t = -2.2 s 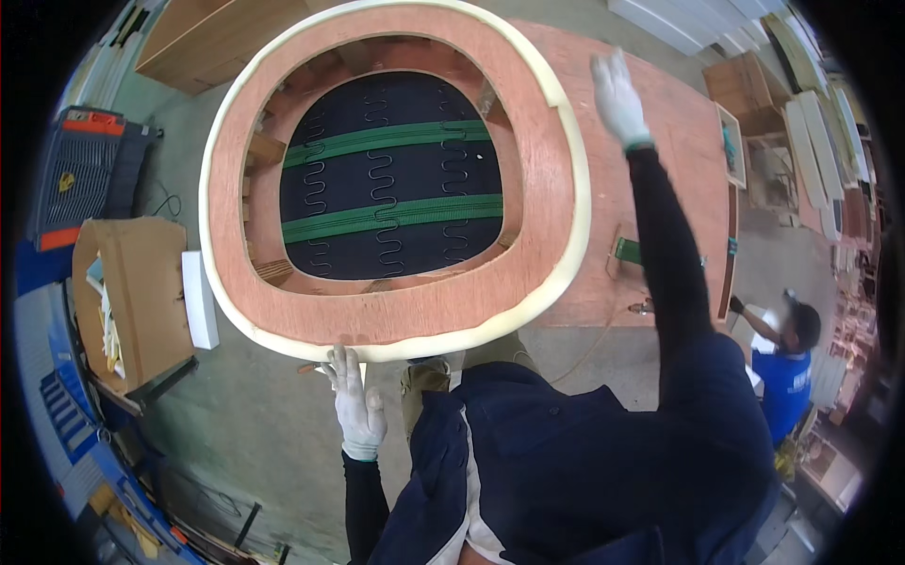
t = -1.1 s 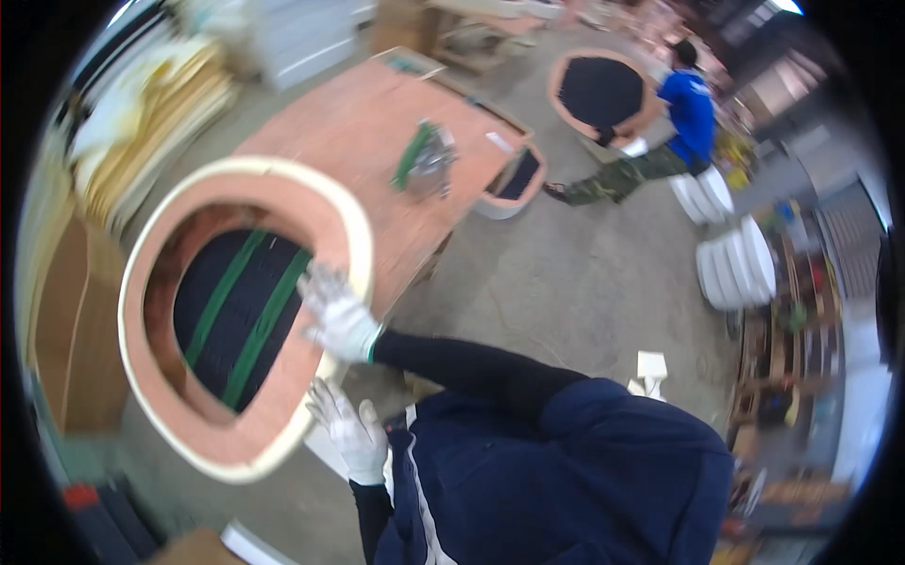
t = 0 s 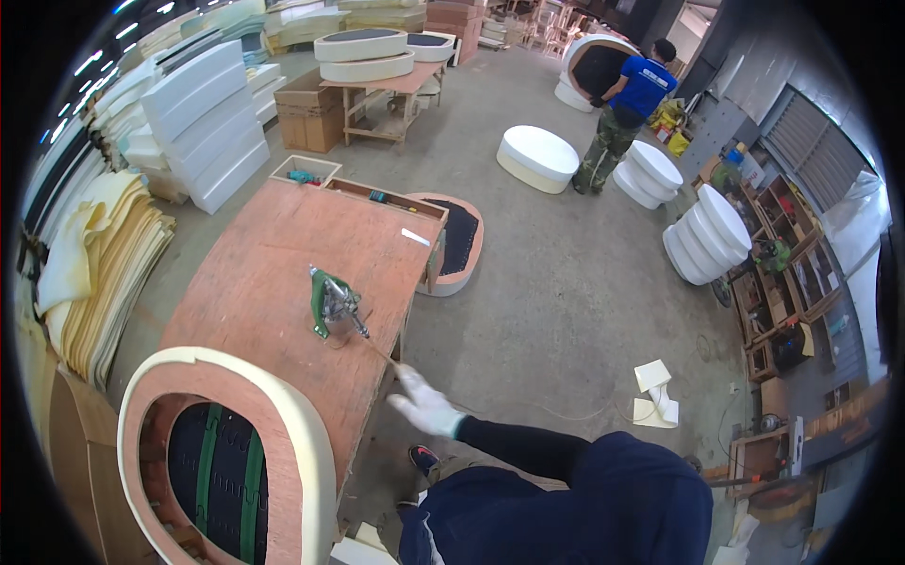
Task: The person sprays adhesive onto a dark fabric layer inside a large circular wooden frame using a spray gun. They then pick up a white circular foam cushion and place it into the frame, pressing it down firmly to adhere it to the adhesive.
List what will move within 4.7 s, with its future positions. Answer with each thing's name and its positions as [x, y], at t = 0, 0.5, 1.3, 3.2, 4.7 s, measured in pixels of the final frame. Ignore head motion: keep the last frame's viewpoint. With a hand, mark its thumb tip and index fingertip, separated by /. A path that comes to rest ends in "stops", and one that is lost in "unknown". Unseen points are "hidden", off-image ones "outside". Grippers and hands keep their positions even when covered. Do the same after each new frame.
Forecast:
round wooden seat frame with dark fabric and foam edging: [226, 466] [230, 454] [247, 464] [249, 470] [242, 420]
left hand: [305, 518]/[273, 512] [282, 492]/[255, 482] [238, 542]/[221, 534] [392, 411]/[389, 394] [125, 459]/[132, 461]
right hand: [393, 398]/[403, 368] [278, 400]/[287, 364] [312, 368]/[303, 372] unknown

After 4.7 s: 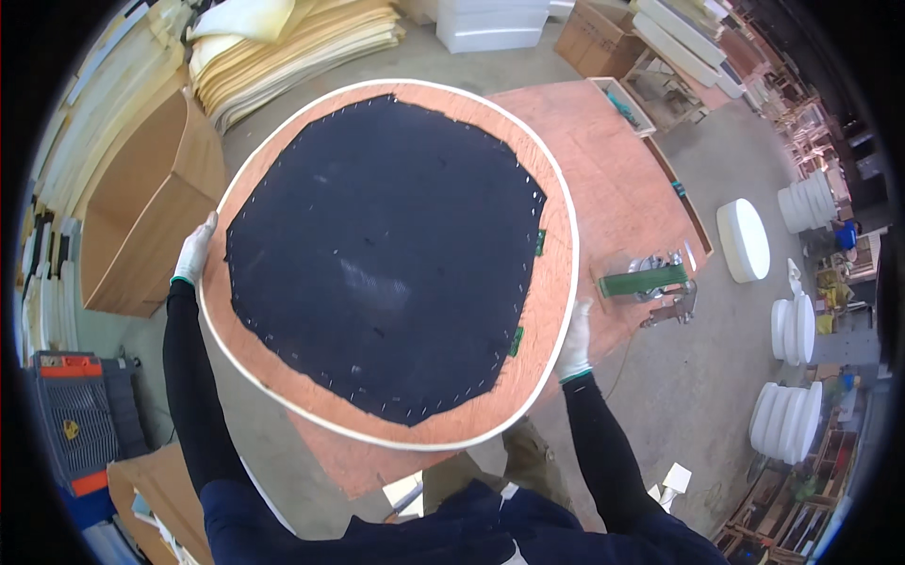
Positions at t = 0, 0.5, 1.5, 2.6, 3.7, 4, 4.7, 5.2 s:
round wooden seat frame with dark fabric and foam edging: [387, 263] [368, 314] [377, 326] [377, 326] [377, 326] [379, 311] [410, 331] [410, 331]
metal spray gun with green strap: [649, 287] [649, 287] [649, 287] [649, 287] [650, 268] [728, 336] [465, 426] [353, 356]
left hand: [208, 221]/[212, 225] [137, 288]/[149, 270] [506, 531]/[507, 532] [458, 491]/[440, 479] [358, 520]/[379, 497] [391, 456]/[368, 442] [381, 520]/[379, 517] [438, 550]/[439, 550]
right hand: [593, 300]/[556, 279] [599, 262]/[562, 257] [637, 406]/[643, 404] [616, 322]/[647, 291] [660, 249]/[657, 242] [753, 293]/[735, 294] [440, 343]/[449, 336] [325, 262]/[354, 266]

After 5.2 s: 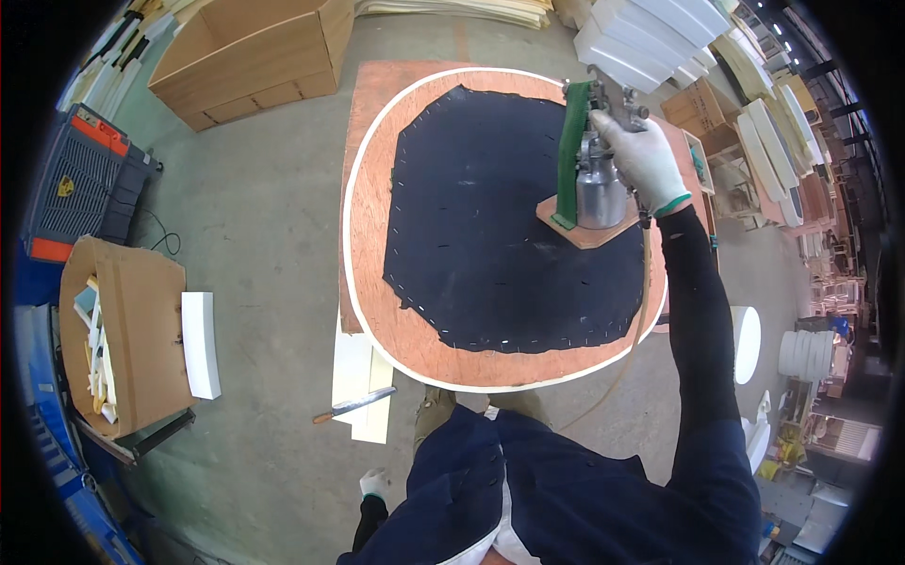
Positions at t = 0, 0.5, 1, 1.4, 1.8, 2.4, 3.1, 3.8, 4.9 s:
metal spray gun with green strap: [594, 160] [566, 129] [596, 121] [624, 125] [646, 136] [677, 161] [705, 204] [717, 253] [711, 338]
left hand: [385, 468]/[385, 468] [378, 464]/[377, 462] [387, 466]/[385, 464] [391, 465]/[389, 466] [394, 462]/[390, 468] [391, 456]/[389, 460] [399, 457]/[397, 454] [399, 457]/[395, 454] [393, 449]/[389, 446]
right hand: [595, 109]/[594, 125] [561, 83]/[573, 106] [593, 80]/[600, 102] [618, 85]/[630, 108] [643, 97]/[651, 119] [675, 123]/[679, 142] [706, 170]/[709, 188] [726, 224]/[725, 241] [725, 313]/[717, 320]

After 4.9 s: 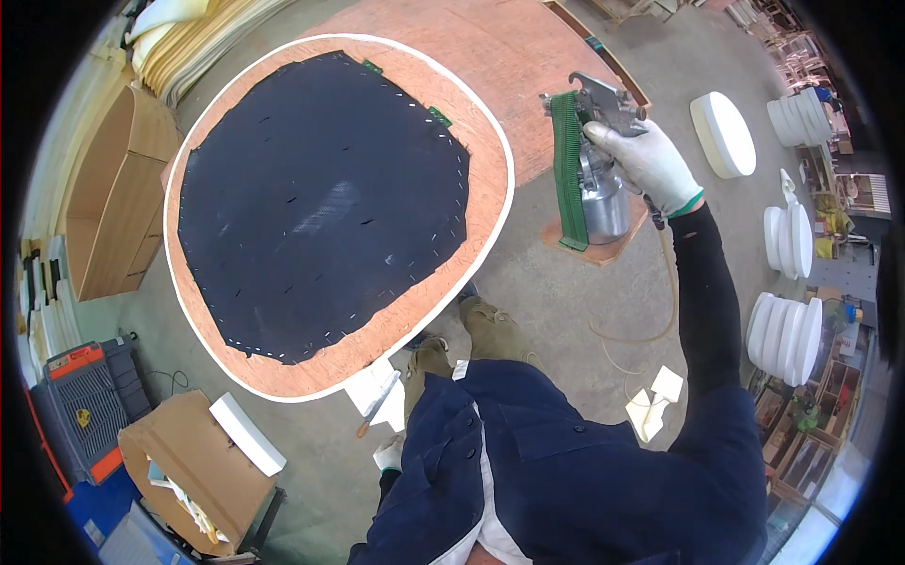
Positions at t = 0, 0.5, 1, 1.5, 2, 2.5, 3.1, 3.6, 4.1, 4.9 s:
metal spray gun with green strap: [594, 169] [605, 227] [595, 299] [560, 352] [527, 402] [480, 430] [413, 474] [462, 458] [517, 430] [406, 459]
left hand: [399, 437]/[398, 436] [389, 437]/[389, 434] [367, 439]/[367, 438] [379, 462]/[378, 458] [405, 489]/[407, 491] [406, 495]/[408, 499] [400, 491]/[400, 491] [397, 488]/[397, 488] [394, 491]/[395, 490] [239, 410]/[239, 408]
right hand: [590, 124]/[590, 139] [609, 194]/[604, 191] [599, 273]/[596, 272] [566, 333]/[562, 327] [526, 388]/[522, 371] [471, 420]/[468, 399] [412, 476]/[412, 458] [459, 458]/[458, 437] [521, 424]/[519, 406] [410, 457]/[419, 444]

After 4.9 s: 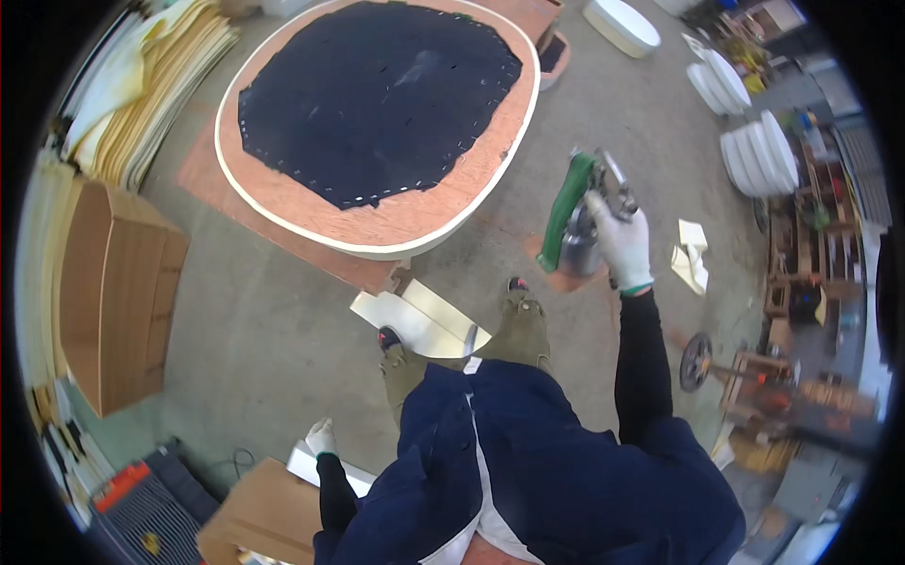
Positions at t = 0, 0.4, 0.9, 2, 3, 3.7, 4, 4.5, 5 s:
metal spray gun with green strap: [581, 215] [526, 287] [455, 371] [331, 414] [218, 347] [252, 370] [307, 397] [381, 396] [275, 373]
left hand: [326, 426]/[325, 425] [294, 417]/[295, 414] [252, 397]/[251, 396] [208, 361]/[206, 370] [197, 364]/[196, 373] [202, 359]/[203, 366] [203, 353]/[202, 360] [202, 348]/[200, 357] [198, 356]/[196, 362]
right hand: [587, 198]/[583, 190] [537, 283]/[542, 275] [468, 367]/[478, 359] [334, 410]/[353, 401] [213, 345]/[230, 336] [249, 363]/[265, 358] [309, 389]/[324, 383] [389, 392]/[406, 385] [276, 373]/[289, 369]

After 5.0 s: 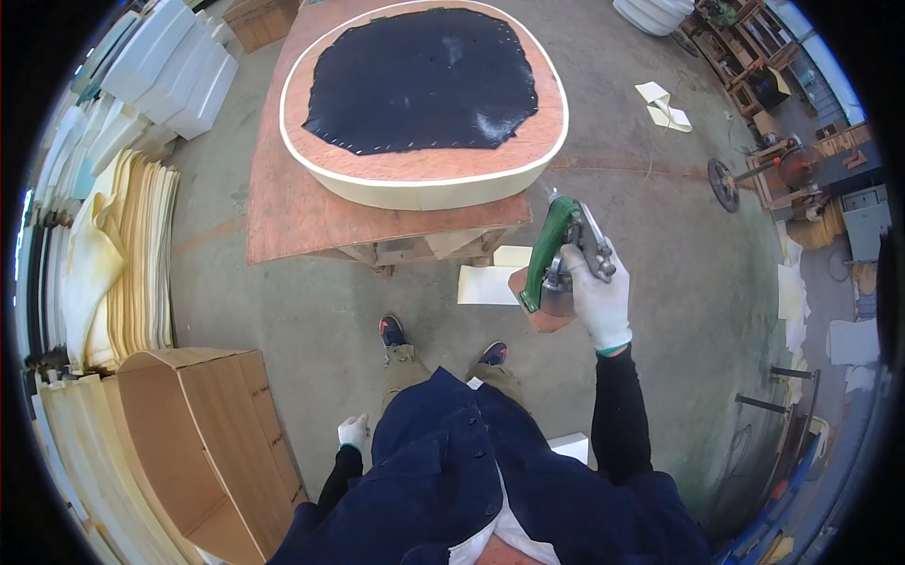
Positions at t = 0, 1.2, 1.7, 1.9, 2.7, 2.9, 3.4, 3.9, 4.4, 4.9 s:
metal spray gun with green strap: [560, 257] [310, 166] [301, 163] [306, 180] [374, 240] [402, 252] [484, 274] [480, 270] [363, 223] [329, 132]
left hand: [366, 413]/[366, 422] [317, 374]/[320, 383] [313, 371]/[315, 380] [314, 374]/[316, 382] [320, 377]/[323, 386] [323, 377]/[324, 386] [329, 377]/[329, 386] [331, 377]/[332, 385] [327, 382]/[329, 392] [325, 372]/[328, 382]
right hand: [566, 250]/[569, 246] [304, 155]/[317, 146] [294, 158]/[309, 144] [300, 176]/[315, 163] [372, 238]/[385, 229] [399, 249]/[412, 241] [483, 268]/[492, 257] [481, 268]/[489, 253] [360, 223]/[371, 211] [323, 127]/[333, 119]

